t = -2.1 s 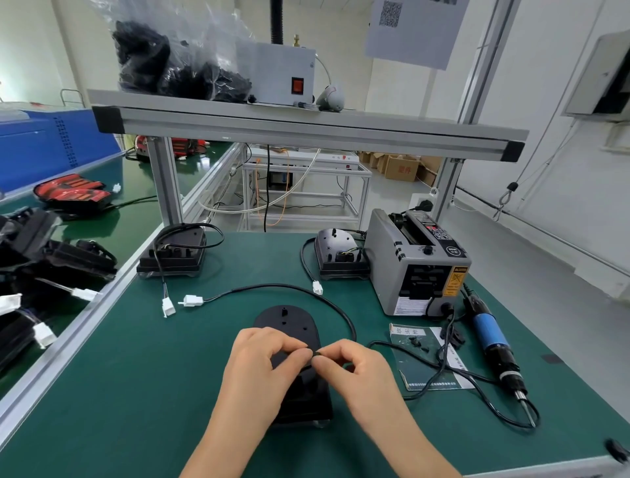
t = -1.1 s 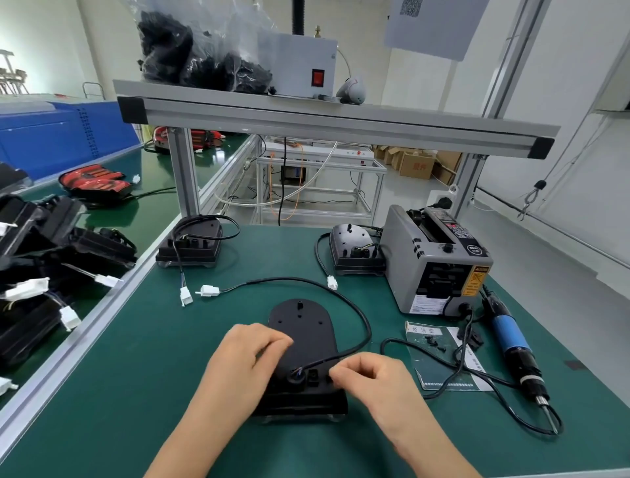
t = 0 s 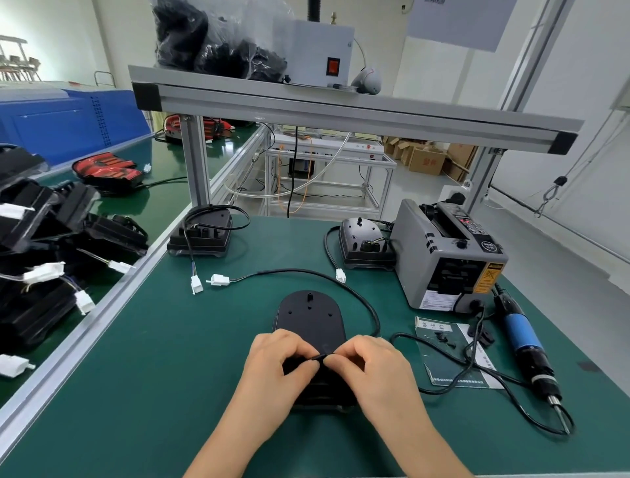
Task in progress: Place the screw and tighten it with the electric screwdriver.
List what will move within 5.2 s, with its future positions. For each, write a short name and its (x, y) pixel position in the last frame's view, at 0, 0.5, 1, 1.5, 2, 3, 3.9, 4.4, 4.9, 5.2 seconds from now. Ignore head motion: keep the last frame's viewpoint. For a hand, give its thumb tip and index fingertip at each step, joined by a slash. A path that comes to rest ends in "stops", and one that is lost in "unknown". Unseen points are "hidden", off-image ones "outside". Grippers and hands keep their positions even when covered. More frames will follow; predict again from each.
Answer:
small screw: hidden hidden hidden hidden hidden (325, 353) (323, 352) (324, 361) (326, 359) (322, 367)
left hand: (315, 362)/(321, 365) (316, 363)/(323, 367) (318, 342)/(313, 369) (320, 348)/(328, 351) (319, 348)/(319, 364) (321, 348)/(324, 359) (320, 354)/(330, 348) (326, 368)/(326, 371) (304, 375)/(313, 355) (302, 381)/(312, 378)
right hand: (322, 355)/(333, 363) (319, 358)/(323, 349) (327, 356)/(325, 356) (380, 333)/(377, 337) (456, 339)/(447, 333) (324, 352)/(330, 362) (319, 351)/(324, 355) (325, 358)/(326, 359) (325, 357)/(325, 360) (320, 363)/(322, 366)

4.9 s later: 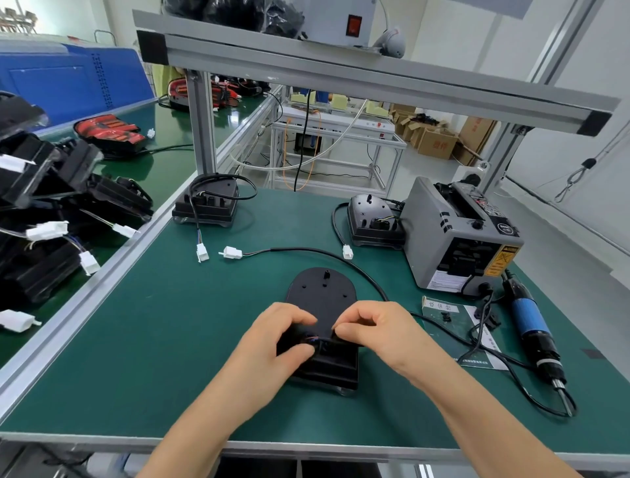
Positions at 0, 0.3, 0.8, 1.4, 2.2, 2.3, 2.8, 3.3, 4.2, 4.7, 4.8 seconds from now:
left hand: (311, 346)/(322, 326) (309, 352)/(320, 349) (310, 350)/(318, 346) (307, 350)/(315, 348) (308, 348)/(312, 350) (308, 348)/(312, 350) (307, 349)/(313, 350) (319, 351)/(325, 350) (329, 351)/(327, 351) (313, 351)/(320, 349) (315, 350)/(321, 350)
right hand: (333, 330)/(333, 332) (327, 335)/(329, 338) (326, 338)/(330, 336) (324, 338)/(325, 335) (329, 341)/(331, 339) (330, 339)/(330, 339) (320, 337)/(325, 336) (317, 340)/(323, 337) (325, 338)/(327, 339) (323, 333)/(327, 333) (323, 331)/(328, 332)

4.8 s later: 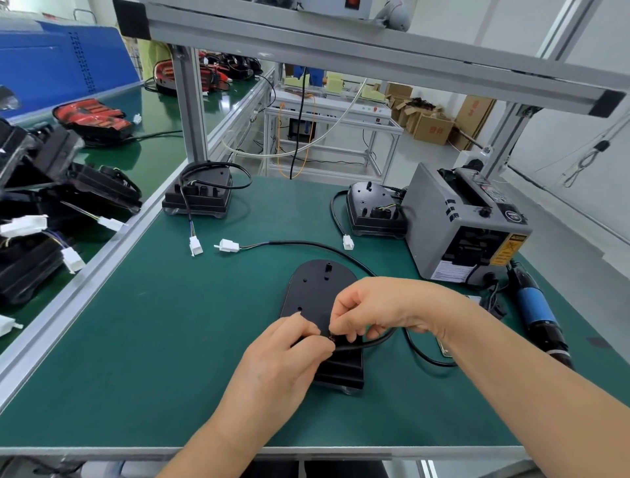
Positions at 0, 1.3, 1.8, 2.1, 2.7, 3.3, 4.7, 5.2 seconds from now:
blue and black electric screwdriver: (537, 314) (535, 321) (571, 303) (600, 281) (411, 213) (385, 214) (358, 207) (381, 214)
right hand: (327, 328)/(332, 330) (519, 311)/(538, 300) (542, 294)/(552, 301) (590, 240)/(584, 253) (395, 185)/(395, 191) (365, 188)/(370, 193) (326, 199)/(335, 204) (344, 201)/(356, 199)

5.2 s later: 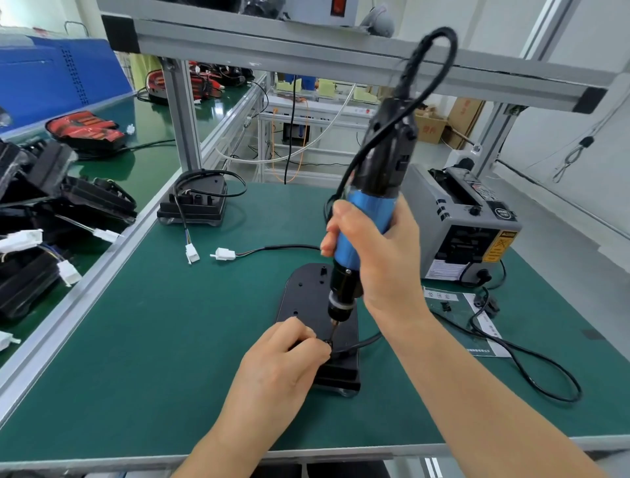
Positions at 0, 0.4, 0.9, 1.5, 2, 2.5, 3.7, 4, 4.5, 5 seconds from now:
blue and black electric screwdriver: (365, 219) (517, 237) (546, 304) (521, 304) (521, 302) (522, 298) hidden hidden (529, 299) (529, 299)
left hand: (315, 353)/(319, 356) (333, 365)/(334, 346) (334, 355)/(332, 346) (333, 362)/(334, 350) (338, 358)/(342, 331) (335, 351)/(337, 354) stops
right hand: (332, 206)/(344, 204) (490, 208)/(501, 209) (519, 280)/(539, 299) (499, 287)/(532, 281) (500, 290)/(528, 275) (513, 293)/(531, 274) (494, 272)/(483, 257) (485, 283)/(467, 280) (470, 244)/(474, 253) (470, 245)/(479, 252)

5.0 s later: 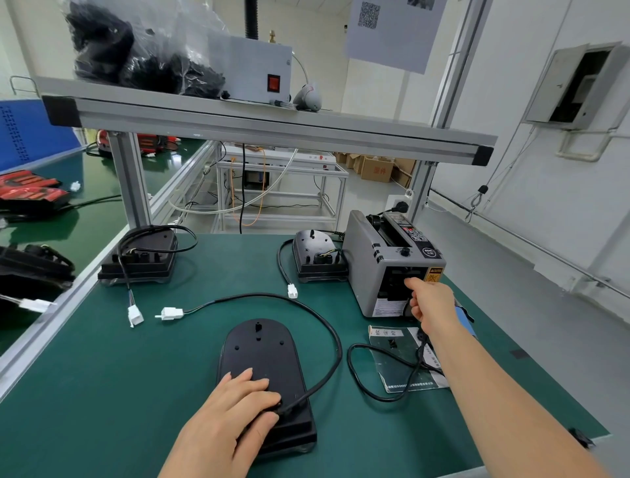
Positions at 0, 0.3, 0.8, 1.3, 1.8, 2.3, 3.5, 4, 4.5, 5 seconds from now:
small piece of black tape: hidden hidden hidden (298, 339) (244, 368) (239, 366) (237, 382) stops
left hand: (276, 408)/(286, 410) (275, 407)/(285, 410) (277, 406)/(285, 412) (254, 363)/(264, 369) (239, 361)/(234, 373) (233, 359)/(233, 368) (229, 384)/(225, 341) (230, 384)/(226, 342) (227, 375)/(226, 353) (231, 375)/(229, 349)
right hand: (406, 283)/(413, 289) (404, 283)/(411, 287) (405, 290)/(413, 293) (303, 339)/(311, 343) (245, 361)/(252, 365) (237, 358)/(241, 363) (239, 370)/(246, 379) (236, 373)/(243, 378) (235, 374)/(240, 379) (254, 350)/(243, 362)

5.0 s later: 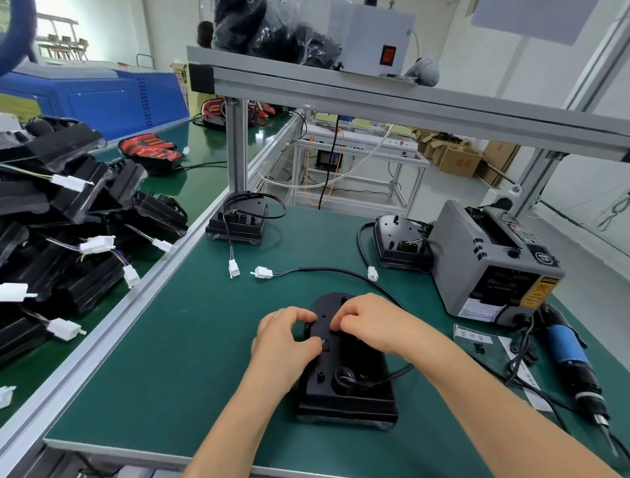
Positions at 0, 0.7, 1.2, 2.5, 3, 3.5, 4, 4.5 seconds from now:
black lamp housing with cable: (344, 359) (342, 359) (342, 355) (350, 350) (335, 334) (319, 319) (146, 154) outside
left hand: (317, 338)/(318, 315) (333, 333)/(315, 298) (332, 334)/(309, 295) (309, 350)/(312, 366) unknown
right hand: (341, 320)/(329, 330) (368, 341)/(335, 331) (365, 346)/(338, 330) (364, 384)/(364, 357) unknown

